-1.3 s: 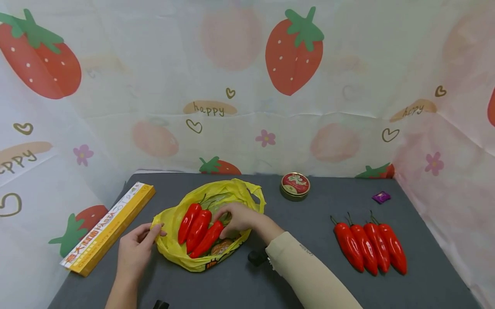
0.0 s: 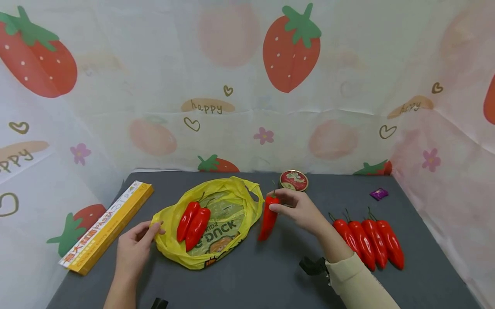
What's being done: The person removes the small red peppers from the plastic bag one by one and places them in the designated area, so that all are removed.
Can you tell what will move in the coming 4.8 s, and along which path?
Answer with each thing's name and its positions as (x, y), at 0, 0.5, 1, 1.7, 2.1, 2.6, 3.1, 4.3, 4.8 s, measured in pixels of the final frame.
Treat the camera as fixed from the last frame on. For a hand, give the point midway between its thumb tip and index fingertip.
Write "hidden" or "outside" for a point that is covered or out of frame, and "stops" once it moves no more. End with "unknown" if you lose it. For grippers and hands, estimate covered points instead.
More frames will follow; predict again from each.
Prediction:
small red pepper: (269, 217) (306, 230) (326, 235) (335, 243) (334, 245) (332, 240) stops
right hand: (265, 198) (298, 205) (313, 211) (316, 217) (315, 216) (299, 199) (269, 197) (209, 192) (203, 201)

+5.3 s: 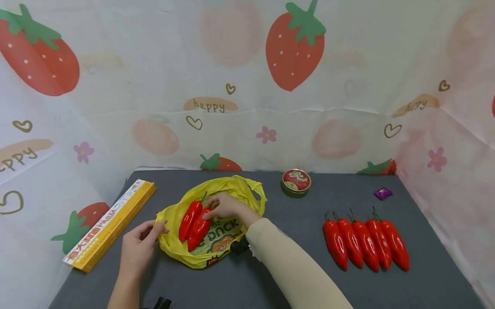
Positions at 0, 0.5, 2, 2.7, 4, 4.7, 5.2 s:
small red pepper: (199, 229) (198, 234) (227, 210) (272, 211) (319, 239) stops
right hand: (204, 208) (200, 213) (220, 186) (260, 188) (301, 214) (302, 208) (275, 201)

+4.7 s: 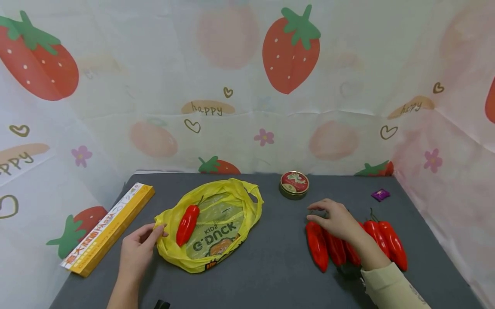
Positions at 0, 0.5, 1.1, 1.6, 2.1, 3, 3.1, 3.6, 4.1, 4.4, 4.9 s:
small red pepper: (187, 224) (187, 224) (187, 224) (187, 224) (187, 225) (188, 224) (188, 225) (199, 215) (226, 210) (240, 211) (273, 221)
right hand: (300, 210) (273, 203) (246, 195) (220, 197) (198, 201) (198, 207) (197, 206) (200, 192) (219, 186) (232, 186) (262, 196)

